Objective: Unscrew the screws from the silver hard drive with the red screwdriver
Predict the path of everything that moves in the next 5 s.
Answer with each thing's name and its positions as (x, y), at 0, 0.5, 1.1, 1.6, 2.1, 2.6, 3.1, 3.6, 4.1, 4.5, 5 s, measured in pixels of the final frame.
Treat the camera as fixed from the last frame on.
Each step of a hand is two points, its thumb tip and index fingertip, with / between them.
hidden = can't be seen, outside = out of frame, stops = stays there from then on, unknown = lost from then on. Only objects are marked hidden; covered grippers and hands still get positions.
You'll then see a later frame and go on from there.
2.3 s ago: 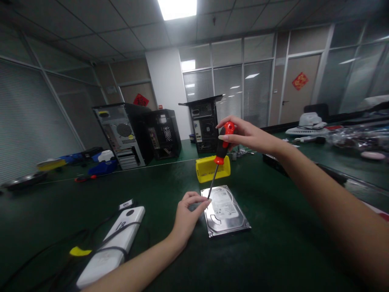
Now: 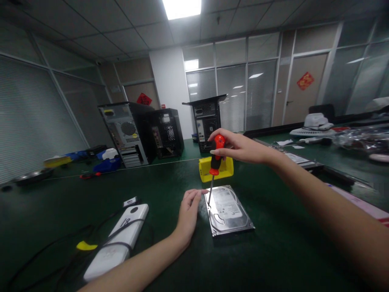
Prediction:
left hand: (200, 192)/(208, 191) (204, 193)/(211, 196) stops

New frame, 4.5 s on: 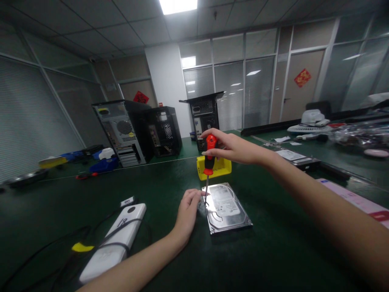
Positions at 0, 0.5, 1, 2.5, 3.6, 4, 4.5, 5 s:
left hand: (200, 191)/(208, 196) (201, 191)/(208, 196) (201, 191)/(208, 198) (209, 196)/(207, 193) (209, 200)/(210, 194) (208, 200)/(210, 193) (199, 201)/(204, 190) (200, 201)/(204, 191)
right hand: (207, 154)/(201, 139) (207, 154)/(201, 140) (197, 157)/(194, 140) (194, 158)/(196, 143) (196, 149)/(192, 144) (195, 148)/(191, 143) (195, 154)/(199, 145) (197, 146)/(194, 143)

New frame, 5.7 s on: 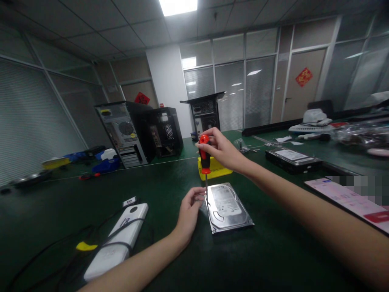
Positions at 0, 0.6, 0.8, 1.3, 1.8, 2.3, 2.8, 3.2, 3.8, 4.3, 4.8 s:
left hand: (202, 201)/(206, 191) (202, 202)/(206, 191) (203, 202)/(206, 191) (203, 203)/(207, 192) (205, 200)/(207, 192) (210, 201)/(209, 192) (211, 203)/(209, 196) (203, 201)/(204, 189) stops
right hand: (199, 145)/(201, 138) (200, 147)/(194, 138) (197, 151)/(192, 140) (198, 147)/(190, 135) (199, 148)/(189, 136) (204, 145)/(195, 133) (196, 152)/(184, 137) (197, 151)/(185, 136) (195, 156)/(192, 144) (197, 151)/(197, 139) (194, 155)/(197, 142)

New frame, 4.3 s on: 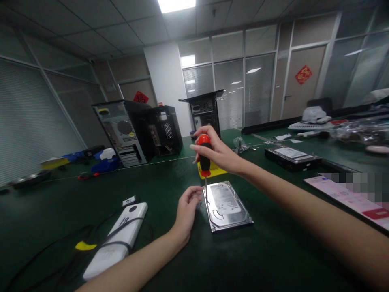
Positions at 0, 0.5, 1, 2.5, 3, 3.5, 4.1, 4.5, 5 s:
left hand: (200, 198)/(203, 191) (200, 198)/(203, 191) (201, 198)/(204, 191) (200, 199)/(204, 192) (201, 199)/(204, 191) (201, 199)/(203, 189) (204, 199)/(207, 190) (212, 198)/(209, 190) (209, 195)/(208, 191)
right hand: (195, 149)/(195, 138) (192, 153)/(195, 141) (193, 149)/(192, 142) (195, 139)/(198, 138) (194, 143)/(194, 142) (195, 142)/(194, 142) (193, 145)/(194, 145) (192, 144)/(196, 142) (190, 148)/(192, 144)

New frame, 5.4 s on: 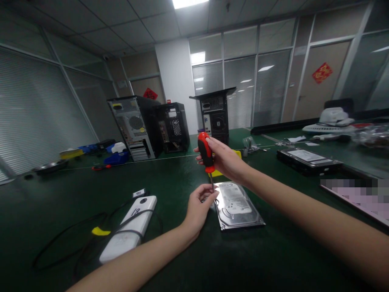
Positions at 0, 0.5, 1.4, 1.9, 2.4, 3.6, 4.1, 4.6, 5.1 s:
left hand: (220, 192)/(218, 189) (218, 189)/(217, 186) (205, 178)/(217, 186) stops
right hand: (207, 140)/(200, 141) (204, 147)/(201, 145) (206, 143)/(200, 138) (206, 142)/(202, 139) (199, 155)/(200, 142) (205, 144)/(203, 132) (200, 152)/(203, 140) (203, 148)/(205, 140) (208, 144)/(201, 130)

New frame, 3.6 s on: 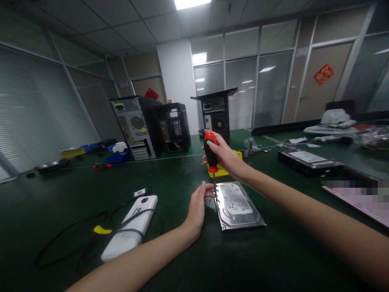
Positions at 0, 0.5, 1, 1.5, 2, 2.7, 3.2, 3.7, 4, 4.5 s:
right hand: (207, 144)/(205, 132) (202, 152)/(205, 140) (205, 148)/(207, 140) (210, 144)/(203, 130) (212, 144)/(207, 133) (212, 144)/(215, 132) (209, 141)/(208, 135) (207, 144)/(212, 141) (213, 135)/(209, 138) (212, 137)/(208, 139)

